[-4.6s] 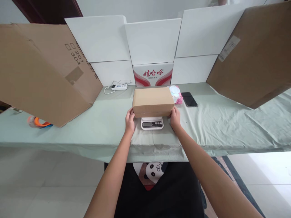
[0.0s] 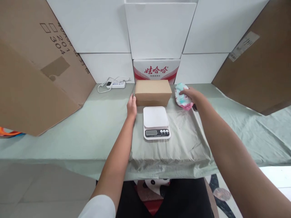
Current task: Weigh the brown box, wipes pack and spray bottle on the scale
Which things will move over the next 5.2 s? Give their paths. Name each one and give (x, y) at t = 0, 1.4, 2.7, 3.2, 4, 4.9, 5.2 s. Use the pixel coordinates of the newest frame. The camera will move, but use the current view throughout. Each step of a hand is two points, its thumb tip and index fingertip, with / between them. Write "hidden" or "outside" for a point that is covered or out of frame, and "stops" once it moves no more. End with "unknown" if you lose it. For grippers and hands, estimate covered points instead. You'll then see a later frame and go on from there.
small brown cardboard box: (153, 93) (153, 93) (153, 93) (153, 93) (153, 93) (159, 100) (159, 106)
pink and teal wipes pack: (183, 97) (152, 113) (156, 113) (169, 114) (179, 96) (187, 97) (187, 97)
left hand: (134, 97)/(134, 93) (141, 100)/(138, 94) (137, 99)/(134, 93) (136, 98)/(132, 93) (136, 98)/(133, 94) (139, 118)/(133, 107) (141, 125)/(134, 113)
right hand: (179, 95)/(181, 92) (159, 119)/(144, 107) (153, 112)/(149, 96) (165, 112)/(161, 104) (172, 90)/(180, 87) (183, 108)/(187, 94) (183, 113)/(183, 100)

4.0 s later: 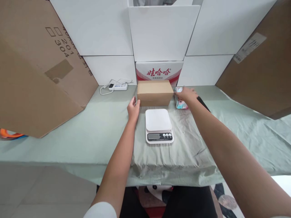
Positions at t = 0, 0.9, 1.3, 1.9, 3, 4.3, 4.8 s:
small brown cardboard box: (156, 93) (163, 104) (164, 111) (165, 111) (165, 111) (166, 104) (155, 89)
pink and teal wipes pack: (182, 99) (191, 100) stops
left hand: (139, 100)/(135, 96) (141, 122)/(136, 110) (143, 129)/(137, 116) (141, 128)/(136, 116) (142, 126)/(138, 116) (141, 122)/(138, 111) (142, 102)/(140, 93)
right hand: (175, 92)/(183, 90) (187, 112)/(191, 97) (187, 118)/(187, 104) (190, 117)/(190, 106) (192, 115)/(185, 107) (191, 114)/(182, 106) (169, 91)/(172, 84)

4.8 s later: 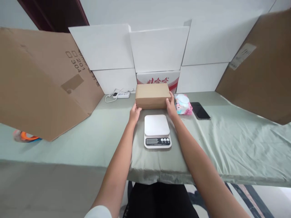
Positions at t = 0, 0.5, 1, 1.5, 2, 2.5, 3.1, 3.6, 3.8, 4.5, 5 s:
pink and teal wipes pack: (183, 104) (183, 104) (181, 105) (185, 105) (177, 106) (154, 119) stops
left hand: (141, 108)/(140, 100) (137, 110)/(131, 100) (136, 109)/(131, 99) (136, 109)/(132, 100) (136, 108)/(132, 100) (133, 108)/(128, 101) (132, 107)/(128, 101) (134, 107)/(130, 101) stops
right hand: (166, 98)/(169, 91) (175, 91)/(177, 86) (175, 108)/(185, 96) (183, 103)/(184, 99) (179, 108)/(175, 99) (159, 126)/(148, 110) (166, 115)/(162, 104) (182, 112)/(188, 119) (182, 114)/(188, 120) (178, 117)/(185, 122) (171, 137)/(172, 142)

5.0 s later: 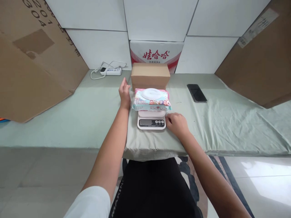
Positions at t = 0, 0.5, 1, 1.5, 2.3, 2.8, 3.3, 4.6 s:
small brown cardboard box: (151, 76) (151, 76) (151, 76) (151, 76) (151, 76) (152, 76) (159, 89) (157, 94)
pink and teal wipes pack: (152, 99) (152, 99) (151, 99) (190, 93) (185, 83) stops
left hand: (129, 83)/(124, 75) (129, 82)/(124, 76) (129, 83)/(124, 75) (130, 82)/(125, 75) (130, 82)/(122, 75) (137, 82)/(135, 75) (132, 110)/(127, 100) (119, 109)/(119, 105)
right hand: (168, 118)/(168, 123) (174, 110)/(175, 116) (150, 108)/(140, 88) (181, 86)/(185, 83) (174, 75)/(182, 63) unknown

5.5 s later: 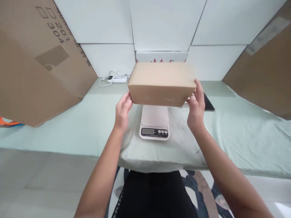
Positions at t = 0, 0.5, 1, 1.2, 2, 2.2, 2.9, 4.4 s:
small brown cardboard box: (162, 84) (152, 83) stops
pink and teal wipes pack: (188, 93) (188, 93) (188, 93) (188, 93) (182, 91) (182, 91) (174, 89) (157, 110)
left hand: (132, 98)/(133, 90) (136, 90)/(135, 84) (136, 93)/(132, 86) (133, 92)/(130, 87) (140, 93)/(139, 90) (140, 93)/(139, 89) (139, 93)/(139, 89) (137, 93)/(137, 89)
right hand: (190, 96)/(193, 78) (168, 87)/(170, 78) (167, 90)/(171, 79) (174, 90)/(178, 79) (177, 94)/(188, 86) (177, 96)/(186, 87) (179, 95)/(175, 87) (178, 107)/(179, 108)

